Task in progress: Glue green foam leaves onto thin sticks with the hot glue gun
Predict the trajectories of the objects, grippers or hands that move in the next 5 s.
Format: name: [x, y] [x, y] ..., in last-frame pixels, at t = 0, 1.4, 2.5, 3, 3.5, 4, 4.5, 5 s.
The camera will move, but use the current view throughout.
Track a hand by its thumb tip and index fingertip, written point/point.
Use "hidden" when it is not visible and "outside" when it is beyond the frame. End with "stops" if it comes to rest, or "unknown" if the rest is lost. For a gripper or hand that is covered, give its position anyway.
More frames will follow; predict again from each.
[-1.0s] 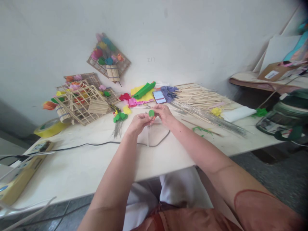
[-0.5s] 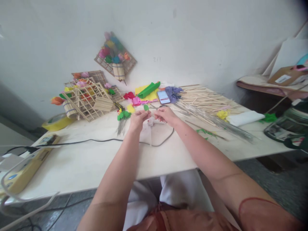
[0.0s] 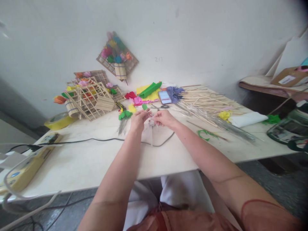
white hot glue gun: [154, 122] [152, 121] [153, 121] [153, 121] [153, 121] [154, 119] [169, 101] [165, 104]
right hand: [151, 119]/[155, 120] [154, 123]/[157, 124] [153, 124]/[156, 125] [152, 124]/[156, 125] [161, 121]/[158, 116] [158, 123]/[158, 119] [164, 109]/[164, 111] [162, 109]/[165, 115]

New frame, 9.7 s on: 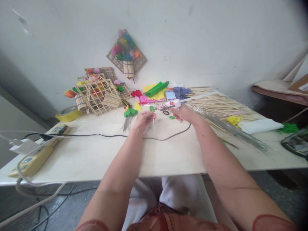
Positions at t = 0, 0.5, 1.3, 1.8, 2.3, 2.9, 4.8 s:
thin stick with green leaf: [153, 117] [153, 117] [154, 118] [154, 118] [153, 117] [154, 117] [147, 112]
white hot glue gun: [175, 104] [175, 103] [176, 103] [175, 104] [175, 104] [175, 105] [166, 112]
left hand: [153, 113]/[153, 113] [153, 113]/[153, 113] [154, 114]/[154, 114] [154, 113]/[153, 114] [153, 113]/[153, 114] [154, 114]/[154, 113] [147, 108]/[145, 107]
right hand: [168, 110]/[175, 116] [168, 109]/[176, 116] [168, 108]/[176, 116] [167, 109]/[174, 115] [168, 110]/[176, 116] [168, 111]/[177, 117] [163, 116]/[166, 114]

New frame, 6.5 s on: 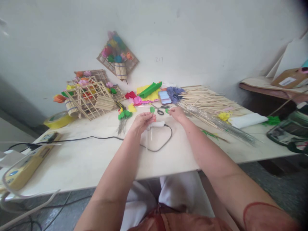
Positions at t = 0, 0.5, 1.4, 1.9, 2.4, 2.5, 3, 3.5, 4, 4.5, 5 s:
green foam leaf: [167, 110] [163, 106] [155, 109] [155, 109] [155, 109] [155, 109] [156, 108] [156, 110] [157, 108] [156, 111] [158, 114]
left hand: [153, 114]/[153, 114] [154, 114]/[153, 113] [155, 114]/[154, 113] [155, 114]/[155, 113] [155, 114]/[155, 113] [155, 114]/[155, 113] [157, 115]/[157, 114] [157, 115]/[157, 114] [158, 116]/[158, 116] [158, 116]/[158, 117] [158, 118]/[158, 120]
right hand: [167, 112]/[168, 115] [161, 107]/[165, 107] [155, 110]/[159, 111] [155, 110]/[158, 111] [154, 110]/[158, 111] [154, 109]/[157, 110] [154, 110]/[158, 112] [155, 107]/[158, 111] [154, 110]/[158, 112] [155, 108]/[157, 111] [156, 110]/[160, 112]

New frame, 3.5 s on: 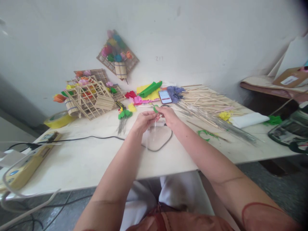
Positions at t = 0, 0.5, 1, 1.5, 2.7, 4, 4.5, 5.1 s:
thin stick with green leaf: [155, 118] [156, 119] [156, 120] [156, 121] [142, 110] [153, 120] [153, 118] [155, 116]
green foam leaf: [156, 109] [157, 108] [156, 111] [158, 113] [140, 101] [154, 111] [155, 110] [157, 110]
left hand: [157, 115]/[157, 114] [158, 116]/[158, 116] [158, 116]/[158, 117] [158, 118]/[158, 119] [142, 107]/[142, 107] [156, 116]/[155, 118] [155, 118]/[156, 119] [158, 116]/[156, 118]
right hand: [155, 107]/[158, 111] [154, 110]/[158, 111] [155, 107]/[157, 111] [156, 109]/[160, 112] [157, 126]/[155, 122] [152, 109]/[156, 112] [155, 111]/[155, 111] [159, 106]/[158, 112]

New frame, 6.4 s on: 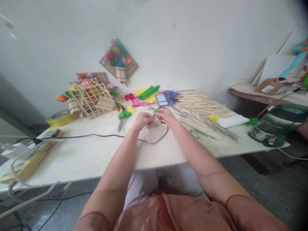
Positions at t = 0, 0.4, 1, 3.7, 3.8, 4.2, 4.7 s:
thin stick with green leaf: [154, 116] [155, 118] [155, 119] hidden hidden [118, 114] [118, 115]
green foam leaf: [156, 112] [157, 114] [157, 116] hidden hidden [116, 110] [116, 111]
right hand: [154, 113]/[156, 114] [154, 114]/[157, 115] [156, 113]/[158, 114] [125, 122]/[126, 122] unknown

